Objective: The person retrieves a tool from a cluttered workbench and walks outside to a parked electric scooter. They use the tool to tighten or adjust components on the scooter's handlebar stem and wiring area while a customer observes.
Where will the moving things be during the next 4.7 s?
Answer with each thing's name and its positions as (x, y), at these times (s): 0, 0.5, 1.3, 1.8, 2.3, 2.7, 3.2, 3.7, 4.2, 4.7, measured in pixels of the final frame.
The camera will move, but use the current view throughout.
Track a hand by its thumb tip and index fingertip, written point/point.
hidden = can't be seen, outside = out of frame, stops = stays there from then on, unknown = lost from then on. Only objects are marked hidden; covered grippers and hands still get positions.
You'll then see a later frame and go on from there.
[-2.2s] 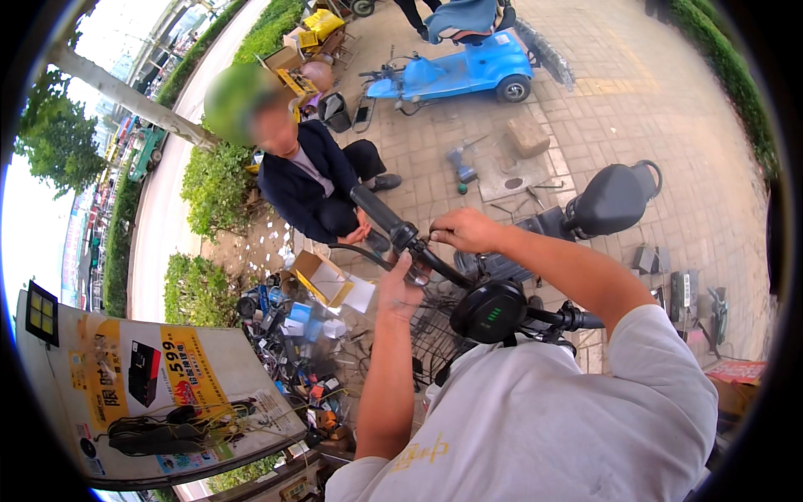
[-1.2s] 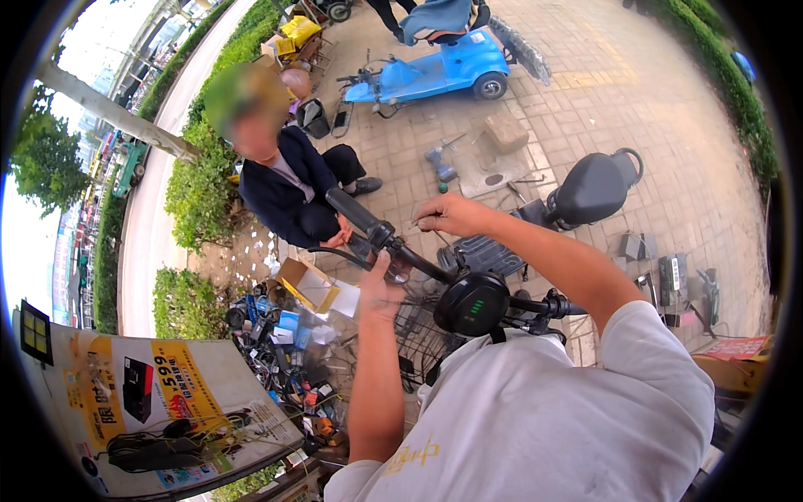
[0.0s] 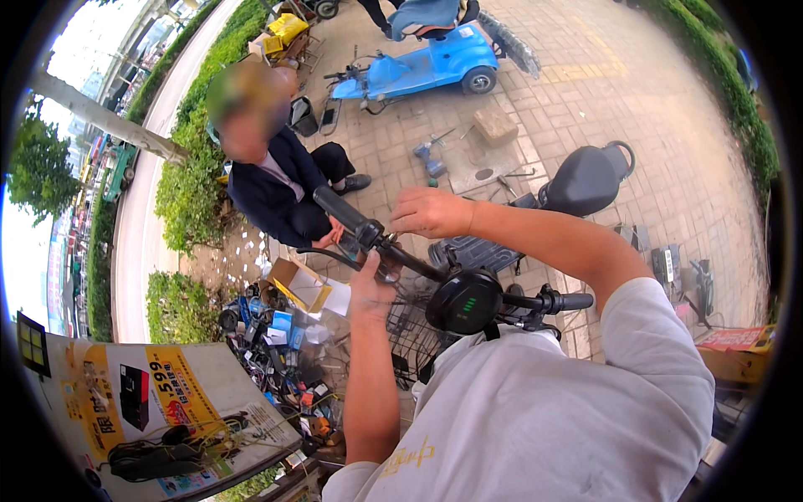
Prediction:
silver L-shaped hex key: (395, 233) (404, 224) (408, 223) (355, 191) (393, 229) (373, 197) (378, 202) (407, 227) (402, 227) (387, 192)
right hand: (408, 234)/(394, 231) (399, 233)/(397, 225) (408, 233)/(405, 227) (410, 229)/(397, 229) (403, 235)/(397, 230) (405, 238)/(397, 233) (405, 217)/(372, 208) (428, 238)/(407, 225) (404, 239)/(400, 234) (405, 235)/(401, 229)

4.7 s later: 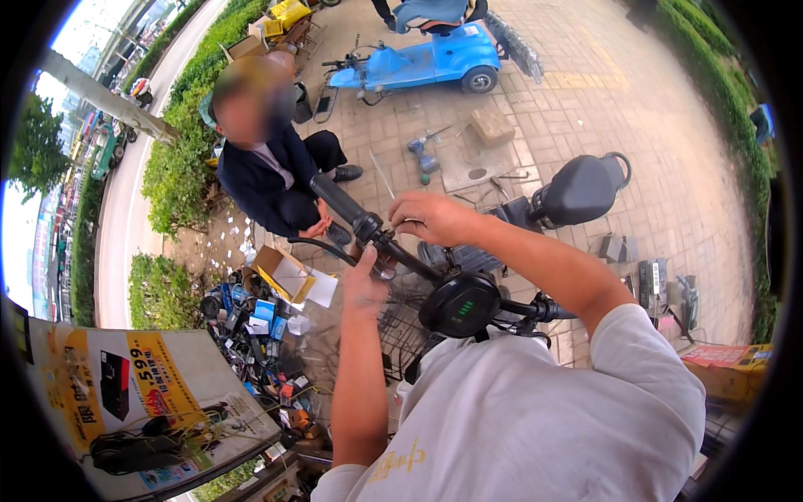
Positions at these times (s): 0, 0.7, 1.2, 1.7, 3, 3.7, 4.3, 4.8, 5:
silver L-shaped hex key: (388, 186) (398, 223) (392, 209) (402, 222) (397, 227) (364, 186) (371, 193) (397, 218) (399, 221)
right hand: (402, 231)/(399, 225) (398, 234)/(392, 228) (398, 234)/(380, 202) (398, 231)/(400, 221) (405, 234)/(398, 227) (411, 228)/(396, 228) (400, 240)/(368, 203) (397, 237)/(393, 217) (399, 234)/(398, 220)

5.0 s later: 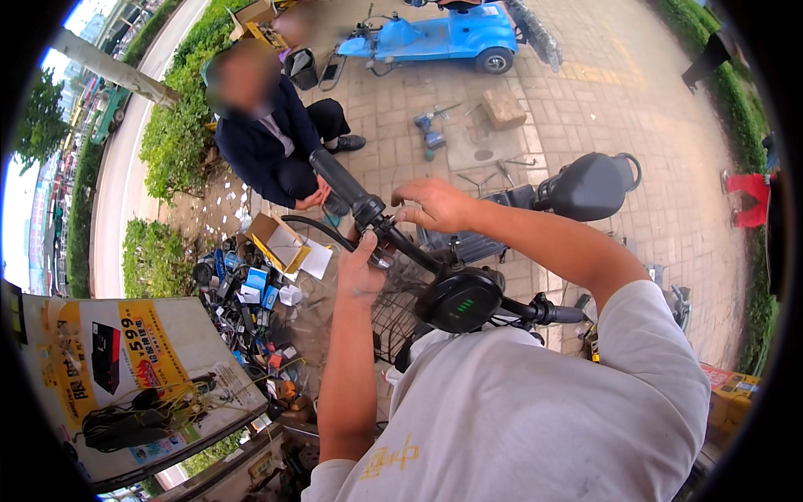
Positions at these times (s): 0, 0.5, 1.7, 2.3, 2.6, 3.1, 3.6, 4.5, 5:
silver L-shaped hex key: (400, 205) (401, 211) (400, 213) (396, 212) (394, 215) (394, 213) (390, 214) (360, 169) (373, 188)
left hand: (372, 234)/(369, 214) (353, 257)/(339, 233) (565, 412)/(569, 409) (372, 239)/(365, 228) (384, 237)/(375, 225) (381, 236)/(374, 227) (376, 236)/(367, 227) (388, 238)/(377, 226) (392, 225)/(388, 221)
right hand: (399, 219)/(399, 203) (405, 212)/(405, 206) (401, 210)/(413, 210) (397, 211)/(410, 215) (396, 211)/(411, 219) (399, 213)/(398, 214) (400, 222)/(395, 214) (404, 206)/(379, 201) (316, 132)/(322, 139)

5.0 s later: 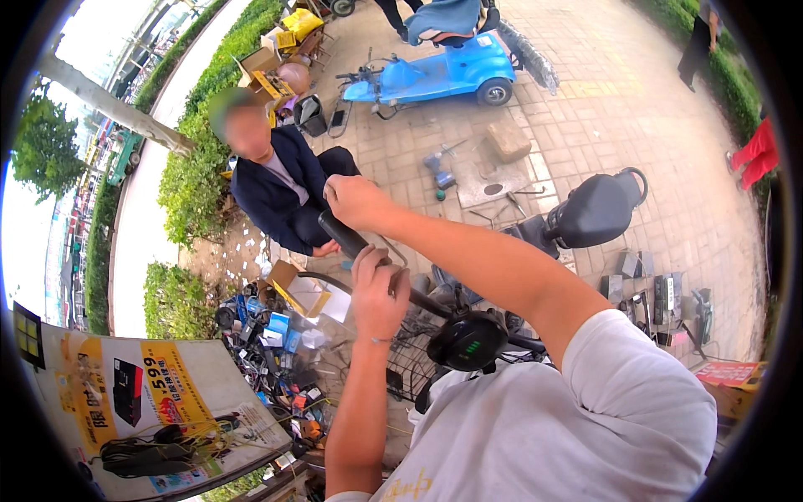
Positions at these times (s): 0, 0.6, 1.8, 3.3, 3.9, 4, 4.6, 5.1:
silver L-shaped hex key: (384, 240) (398, 238) (410, 260) (408, 262) (490, 193) (531, 264) (399, 363) (397, 384)
black brake lever: (346, 285) (349, 285) (347, 286) (347, 285) (354, 291) (354, 291) (354, 291) (358, 261)
left hand: (403, 275)/(398, 272) (406, 273)/(401, 269) (407, 277)/(393, 259) (406, 277)/(395, 258) (398, 359)/(400, 345) (399, 364)/(402, 352) (354, 348)/(358, 329) (330, 231)/(350, 231)
right hand: (326, 189)/(333, 195) (351, 198)/(359, 205) (417, 266)/(412, 259) (409, 262)/(411, 258) (492, 200)/(488, 206) (487, 259)/(486, 260) (389, 357)/(389, 351) (386, 379)/(389, 373)

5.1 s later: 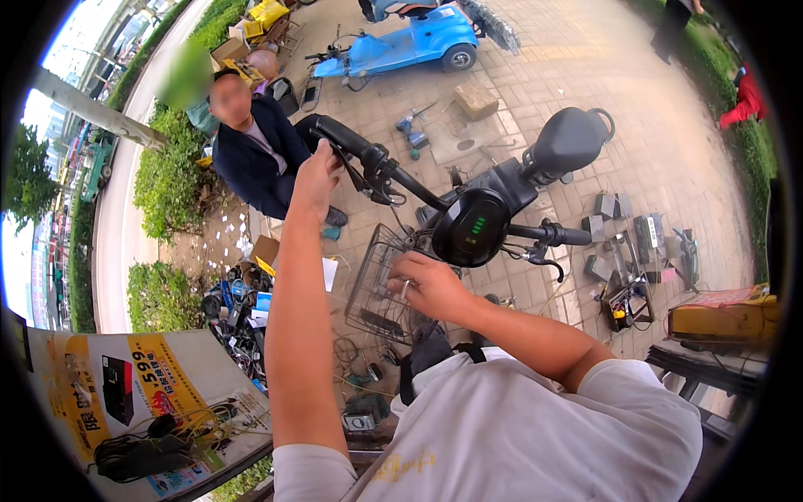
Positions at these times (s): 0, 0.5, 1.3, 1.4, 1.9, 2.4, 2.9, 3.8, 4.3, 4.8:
silver L-shaped hex key: (405, 289) (405, 246) (391, 222) (386, 220) (395, 238) (396, 225) (409, 222) (414, 225) (407, 234) (431, 187)
black brake lever: (351, 172) (366, 160) (362, 169) (362, 169) (362, 169) (362, 169) (363, 165) (347, 176) (351, 186) (351, 186)
left hand: (325, 140)/(342, 146) (390, 188)/(366, 150) (385, 194)/(389, 207) (387, 192)/(388, 206) (389, 191)/(390, 202) (362, 162)/(371, 168) (356, 145)/(358, 161) (399, 206)/(400, 194) (407, 214)/(408, 213) (414, 206)/(410, 214)
right hand: (393, 283)/(394, 277) (391, 236)/(402, 242) (389, 222)/(399, 224) (385, 218)/(395, 222) (387, 227)/(400, 231) (391, 219)/(405, 233) (409, 216)/(421, 227) (420, 223)/(425, 222) (414, 232)/(418, 230) (426, 192)/(424, 206)

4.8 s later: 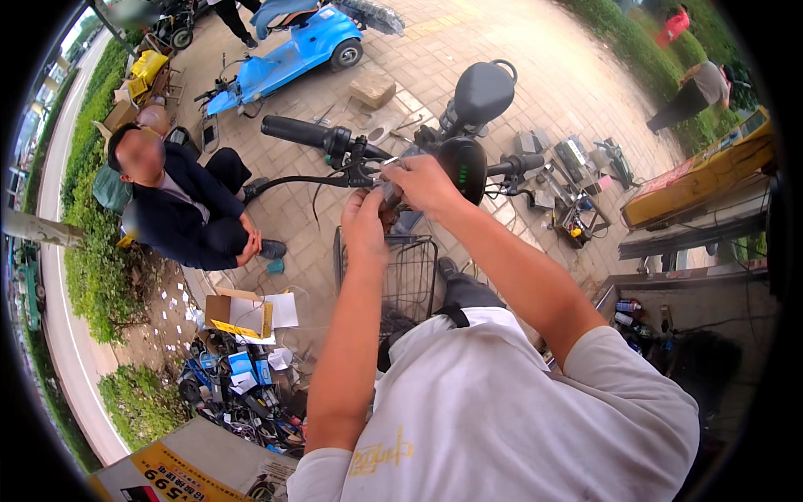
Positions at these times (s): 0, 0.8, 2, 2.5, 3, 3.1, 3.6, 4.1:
silver L-shaped hex key: (390, 162) (383, 180) (385, 173) (387, 170) (383, 168) (382, 169) (398, 184) (405, 209)
left hand: (379, 186)/(377, 196) (360, 198)/(363, 197) (364, 200)/(376, 189) (368, 199)/(380, 192) (370, 204)/(381, 186) (372, 204)/(383, 185) (383, 196)/(388, 192) (390, 185)/(395, 188)
right hand: (387, 168)/(388, 183) (374, 188)/(377, 201) (376, 179)/(375, 190) (378, 178)/(376, 188) (371, 178)/(373, 186) (372, 178)/(373, 186) (392, 191)/(391, 196) (406, 208)/(405, 198)

